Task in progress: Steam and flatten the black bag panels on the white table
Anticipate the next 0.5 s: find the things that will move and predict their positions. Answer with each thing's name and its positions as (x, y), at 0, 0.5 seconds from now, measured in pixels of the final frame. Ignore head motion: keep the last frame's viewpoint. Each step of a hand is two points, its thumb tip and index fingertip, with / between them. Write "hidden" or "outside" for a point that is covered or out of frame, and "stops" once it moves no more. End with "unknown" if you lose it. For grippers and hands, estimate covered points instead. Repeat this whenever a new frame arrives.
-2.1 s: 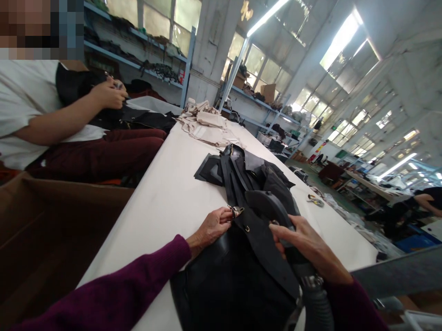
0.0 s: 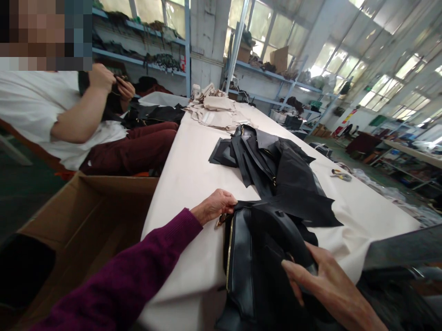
black handheld steamer: (287, 237) (329, 224)
right hand: (281, 256)/(292, 270) (317, 235)/(325, 252)

